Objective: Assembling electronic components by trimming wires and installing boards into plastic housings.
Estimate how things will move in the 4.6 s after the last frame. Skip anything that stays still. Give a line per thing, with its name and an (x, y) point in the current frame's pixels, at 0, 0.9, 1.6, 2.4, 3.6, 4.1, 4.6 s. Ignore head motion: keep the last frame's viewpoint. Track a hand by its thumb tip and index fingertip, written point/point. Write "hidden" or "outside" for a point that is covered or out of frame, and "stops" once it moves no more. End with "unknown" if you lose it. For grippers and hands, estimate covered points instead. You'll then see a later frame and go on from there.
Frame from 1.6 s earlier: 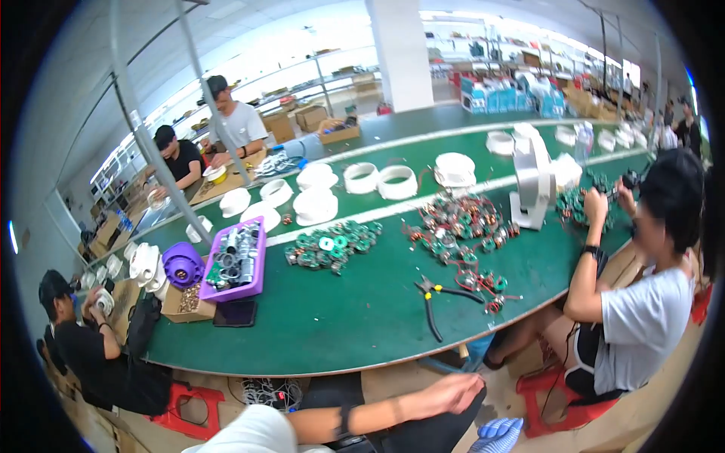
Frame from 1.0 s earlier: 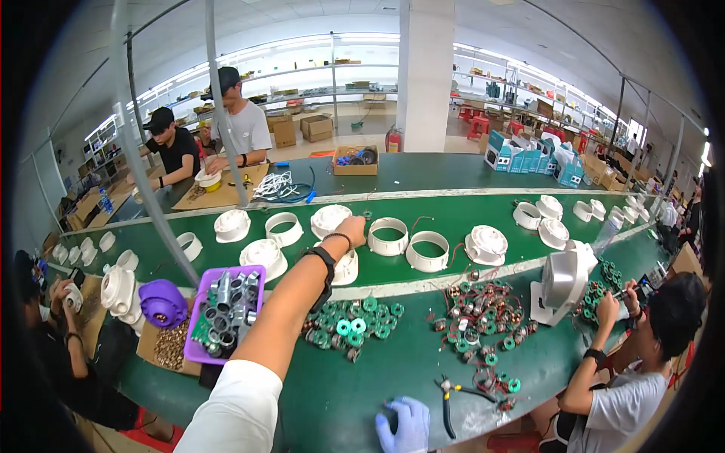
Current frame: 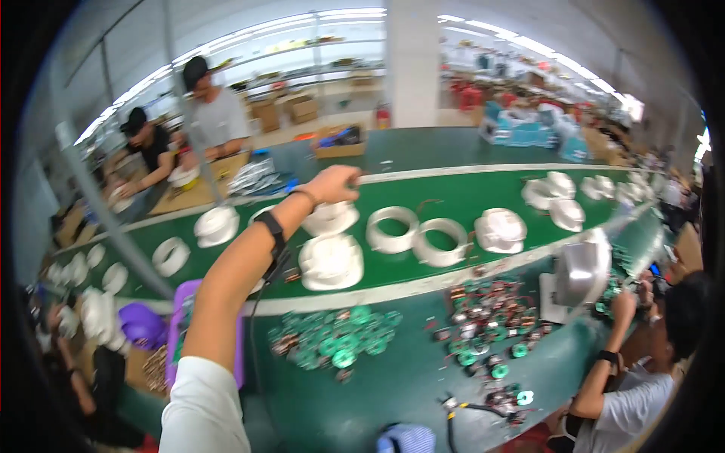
green stator board with red wire: (353, 181) (305, 268) hidden hidden (342, 382) (342, 382) (361, 378)
copper coil stator with green board: (291, 274) (304, 278) hidden hidden (359, 395) stops
left hand: (354, 196)/(353, 184) (305, 288)/(308, 274) (402, 322)/(403, 319) (528, 197)/(531, 194) (342, 451)/(353, 417) (358, 435)/(350, 407) (351, 385)/(359, 366)
right hand: (382, 441)/(389, 437) (379, 426)/(387, 424) (543, 377)/(549, 371) (575, 358)/(573, 356) (604, 385)/(612, 370) (444, 414)/(482, 389) unknown

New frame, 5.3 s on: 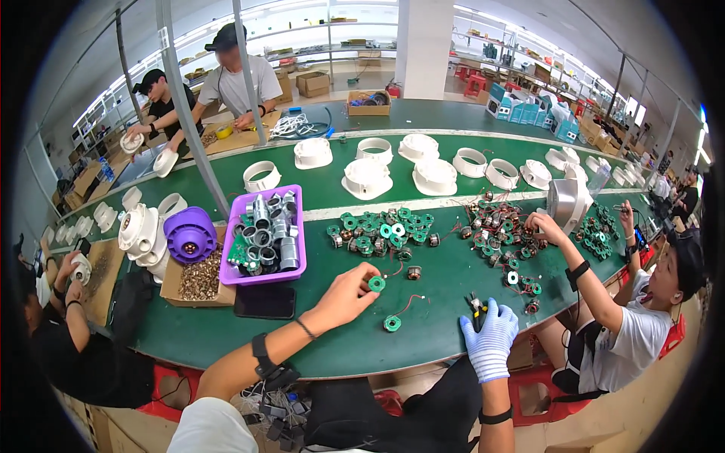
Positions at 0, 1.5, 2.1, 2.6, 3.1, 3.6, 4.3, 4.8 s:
yellow and black cutting pliers: (478, 309) (457, 290) (482, 305) (456, 302) (457, 301) (455, 291) (467, 281) (469, 281)
green stator board with red wire: (376, 283) (359, 291) (366, 281) (371, 273) (371, 273) (371, 273) (377, 282) (372, 307)
left hand: (377, 296)/(375, 277) (359, 292)/(361, 278) (389, 256)/(384, 258) (371, 149)/(374, 145) (368, 152)/(371, 146) (376, 168)/(384, 162) (383, 289)/(385, 271) (391, 337)/(387, 311)
right hand: (466, 321)/(491, 301) (447, 297)/(451, 298) (473, 301)/(481, 297) (455, 311)/(475, 297) (455, 309)/(474, 295) (452, 301)/(472, 289) (460, 286)/(478, 280) (463, 284)/(481, 278)

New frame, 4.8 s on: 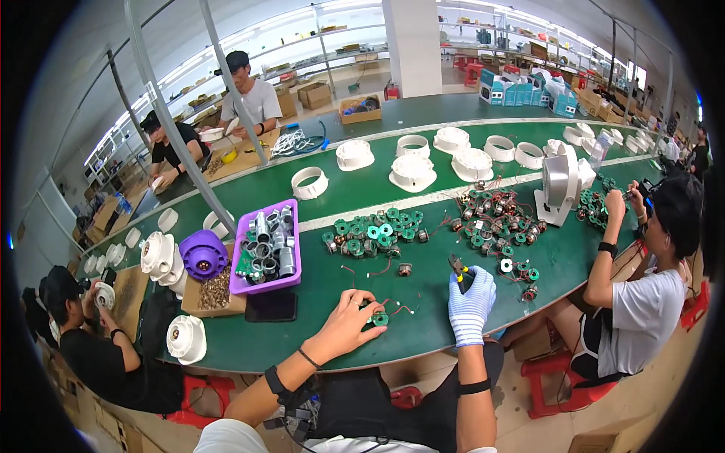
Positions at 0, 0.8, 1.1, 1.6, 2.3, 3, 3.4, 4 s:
yellow and black cutting pliers: (461, 273) (459, 272) (459, 271) (492, 281) (510, 289) stops
green stator board with red wire: (379, 318) (403, 283) (403, 283) (403, 283) (403, 283) (403, 283) (439, 283) hidden
green stator board with red wire: (365, 305) (376, 287) (380, 280) (380, 280) (380, 278) (386, 281) hidden hidden
green stator board with red wire: hidden (398, 254) (388, 252) (460, 216) hidden hidden hidden hidden
left hand: (385, 333)/(381, 308) (394, 262)/(397, 246) (389, 264)/(389, 247) (460, 231)/(459, 211) (384, 297)/(381, 270) (394, 295)/(397, 276) (428, 299)/(431, 283) (421, 244)/(427, 229)
right hand: (456, 277)/(474, 270) (453, 277)/(471, 270) (453, 277)/(472, 270) (481, 273)/(491, 271) (501, 280)/(497, 275) stops

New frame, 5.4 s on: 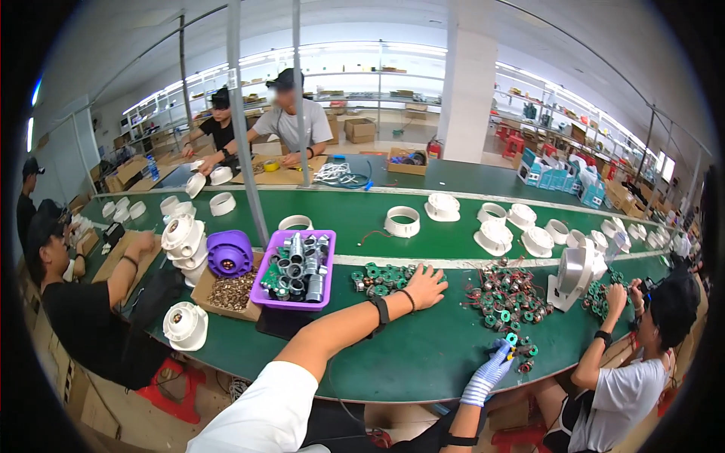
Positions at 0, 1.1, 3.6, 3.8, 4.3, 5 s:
yellow and black cutting pliers: (513, 353) (484, 343) (387, 363) (379, 357) (385, 380) (449, 423)
white plastic motor housing: (186, 326) (186, 326) (383, 332) (378, 333) (387, 345) (381, 337)
green stator board with red wire: hidden (189, 314) (377, 333) (375, 336) (382, 347) (458, 400)
left hand: (440, 300)/(447, 284) (178, 332)/(164, 336) (410, 332)/(419, 311) (409, 331)/(415, 310) (416, 347)/(424, 324) (403, 340)/(412, 314)
right hand: (508, 344)/(501, 342) (466, 344)/(467, 345) (378, 366)/(373, 384) (375, 376)/(377, 376) (377, 379)/(369, 391) (436, 422)/(432, 424)

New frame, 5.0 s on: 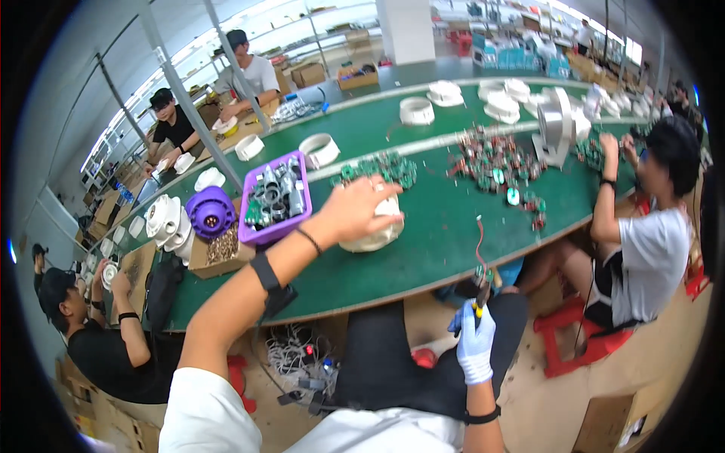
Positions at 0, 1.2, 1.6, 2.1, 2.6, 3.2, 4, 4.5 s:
yellow and black cutting pliers: (480, 304) (481, 243) (445, 246) (422, 255) (423, 247) stops
white plastic motor housing: (374, 224) (351, 133) stops
green stator board with red wire: (481, 276) (481, 222) (438, 223) (400, 227) (391, 238) stops
left hand: (397, 221)/(397, 192) (386, 171)/(383, 161) (422, 244)/(422, 211) (395, 238)/(394, 221) (390, 249)/(384, 234) stops
right hand: (466, 306)/(464, 310) (470, 235)/(473, 240) (431, 248)/(435, 247) (418, 259)/(426, 250) (429, 254)/(429, 232) stops

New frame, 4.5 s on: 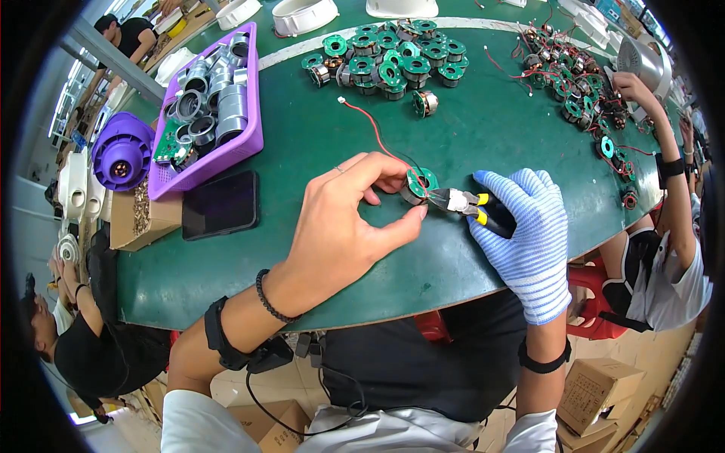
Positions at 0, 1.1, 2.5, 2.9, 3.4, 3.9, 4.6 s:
yellow and black cutting pliers: (476, 207) (499, 181) (533, 185) (572, 205) (576, 205) (590, 202) (598, 226)
green stator board with red wire: (420, 183) (373, 162) (446, 122) hidden hidden hidden hidden
green stator board with copper coils: hidden hidden (569, 112) (569, 112) (569, 112) (574, 127) (580, 149)
left hand: (416, 215)/(406, 176) (396, 185)/(384, 145) (472, 121)/(458, 119) (539, 86)/(526, 71) (539, 98)/(533, 101) (560, 142)/(562, 120) (571, 162)/(568, 130)
right hand: (481, 221)/(487, 178) (493, 194)/(512, 169) (519, 178)/(537, 166) (561, 181)/(554, 183) (566, 181)/(556, 186) (576, 185)/(565, 183) (587, 204)/(577, 195)

